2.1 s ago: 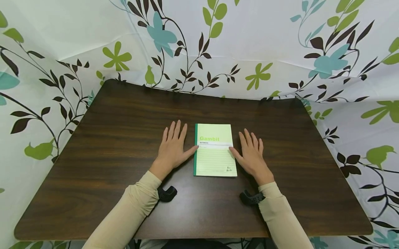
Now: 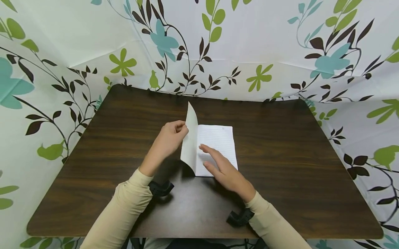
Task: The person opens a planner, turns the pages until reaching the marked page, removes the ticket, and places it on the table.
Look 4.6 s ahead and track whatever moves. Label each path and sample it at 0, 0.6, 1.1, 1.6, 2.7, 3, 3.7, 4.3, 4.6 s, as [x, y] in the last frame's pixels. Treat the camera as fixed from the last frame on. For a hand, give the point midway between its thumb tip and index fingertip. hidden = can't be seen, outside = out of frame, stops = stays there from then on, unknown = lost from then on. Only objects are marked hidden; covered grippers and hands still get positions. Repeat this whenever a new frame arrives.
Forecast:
green lined notebook: [208, 147] [197, 148] stops
left hand: [186, 126] [163, 132] [160, 145] stops
right hand: [201, 155] [223, 146] [227, 144] [228, 143] [227, 141] [229, 139] [227, 136] [215, 150] [209, 153]

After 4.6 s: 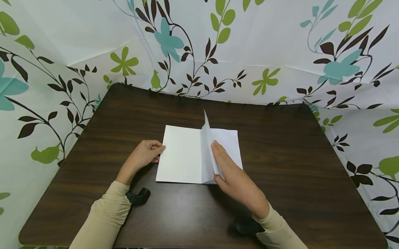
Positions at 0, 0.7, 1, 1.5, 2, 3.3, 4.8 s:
right hand: [213, 160] [195, 162] [190, 163] [183, 166] [179, 171] [234, 142] [233, 145]

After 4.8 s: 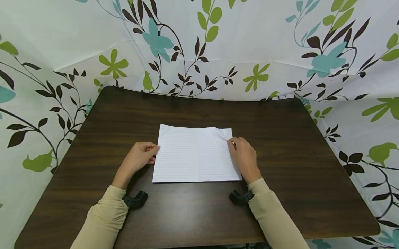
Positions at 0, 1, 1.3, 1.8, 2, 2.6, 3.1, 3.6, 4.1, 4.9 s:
right hand: [228, 142] [229, 137] [229, 136] [225, 142] [223, 143] [209, 152] [199, 166] [192, 168] [184, 173] [177, 175]

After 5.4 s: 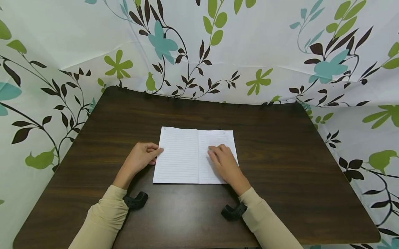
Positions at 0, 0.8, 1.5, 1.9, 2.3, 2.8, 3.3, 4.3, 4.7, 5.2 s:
right hand: [207, 151] [226, 145] [227, 140] [224, 142] [219, 143] [222, 139] [214, 157] [198, 169] [193, 173] [189, 172]

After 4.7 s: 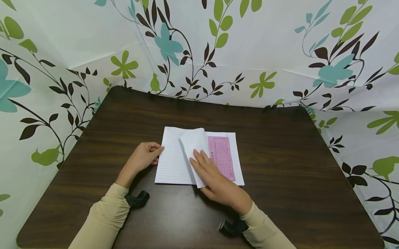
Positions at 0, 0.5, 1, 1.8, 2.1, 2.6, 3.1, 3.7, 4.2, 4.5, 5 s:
pink paper ticket: [221, 158] [221, 158] [221, 158] [221, 158] [221, 158] [220, 157] [221, 157] [221, 156] [244, 153] [257, 154] [262, 157]
right hand: [195, 174] [191, 173] [184, 177] [179, 179] [181, 175] [228, 149] [227, 154] [228, 151] [252, 147] [266, 148] [272, 152]

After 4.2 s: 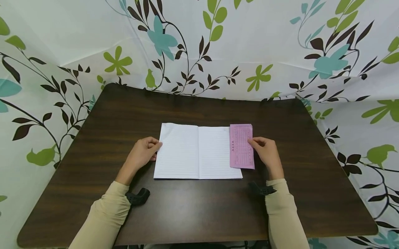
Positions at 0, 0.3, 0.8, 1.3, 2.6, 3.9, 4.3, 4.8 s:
green lined notebook: [199, 151] [199, 152] [199, 152] [199, 152] [201, 150] [218, 152] stops
pink paper ticket: [241, 146] [255, 148] [260, 150] [261, 151] [265, 153] stops
left hand: [157, 145] [157, 145] [157, 145] [157, 145] [166, 133] [238, 147] [237, 153] [236, 152]
right hand: [250, 140] [264, 141] [269, 145] [261, 135] [233, 143] [251, 132] [249, 134] [245, 136]

